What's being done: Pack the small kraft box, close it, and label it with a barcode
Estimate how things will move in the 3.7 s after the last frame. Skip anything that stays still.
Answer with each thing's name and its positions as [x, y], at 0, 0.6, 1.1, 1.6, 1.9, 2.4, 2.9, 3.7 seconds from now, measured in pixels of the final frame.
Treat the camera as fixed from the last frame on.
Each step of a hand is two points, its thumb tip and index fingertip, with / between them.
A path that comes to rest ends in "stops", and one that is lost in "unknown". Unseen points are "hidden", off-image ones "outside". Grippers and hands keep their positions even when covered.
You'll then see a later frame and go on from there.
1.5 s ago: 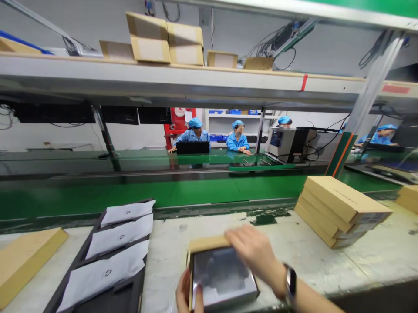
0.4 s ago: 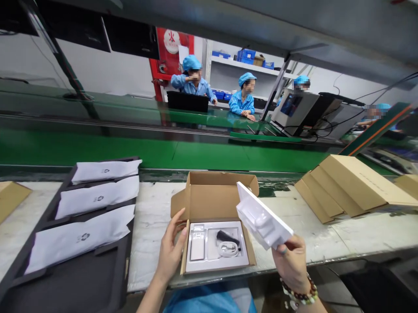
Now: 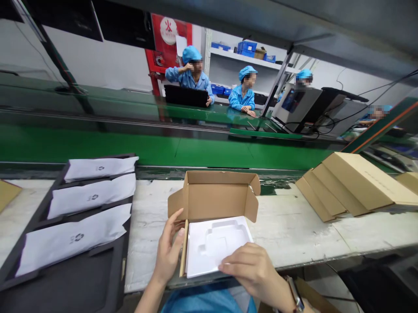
small kraft box: [216, 233] [242, 216] stops
white molded plastic insert tray: [217, 245] [223, 234] [232, 210] stops
device in white protective pouch: [77, 237] [77, 237] [77, 240] [144, 250] [226, 266] [230, 262] [235, 266] [228, 238]
left hand: [182, 228]/[180, 212] [150, 243]/[154, 231] [62, 263]/[70, 234] [123, 268]/[124, 251] [212, 271]/[225, 260] [233, 275]/[238, 249] [235, 257]/[233, 245] [220, 234]/[218, 233]
right hand: [233, 268]/[223, 269] [237, 251]/[220, 245] [242, 231]/[231, 222] [242, 291]/[238, 279] [243, 268]/[239, 260] [241, 263]/[238, 268] [246, 267]/[241, 257] [238, 250]/[237, 236]

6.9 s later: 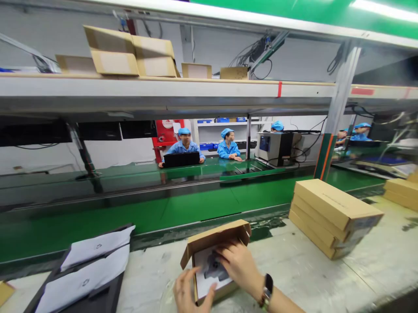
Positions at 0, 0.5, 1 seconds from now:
small kraft box: [216, 263] [221, 266] [223, 270]
white molded plastic insert tray: [210, 272] [223, 268] hidden
device in white protective pouch: [214, 265] [224, 263] hidden
left hand: [205, 280]/[193, 272] [196, 252]/[194, 236] [198, 291]/[194, 260]
right hand: [224, 259]/[217, 257] [248, 239]/[240, 220] [259, 287]/[245, 259]

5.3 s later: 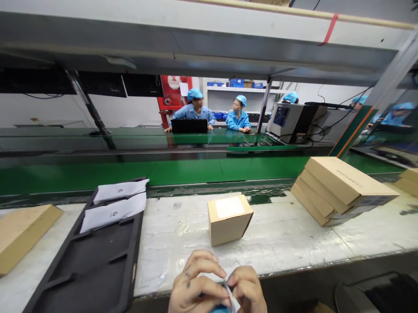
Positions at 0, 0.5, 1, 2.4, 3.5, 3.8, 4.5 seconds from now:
small kraft box: [229, 220] [229, 220] [229, 220] [223, 232] stops
white barcode label: [232, 299] [230, 288] [237, 267] [232, 223] stops
left hand: [227, 298]/[228, 300] [218, 285]/[220, 287] [230, 260]/[223, 263] [218, 241]/[224, 237] stops
right hand: [236, 287]/[231, 301] [241, 288]/[238, 289] [248, 275]/[244, 252] [233, 213]/[236, 213] stops

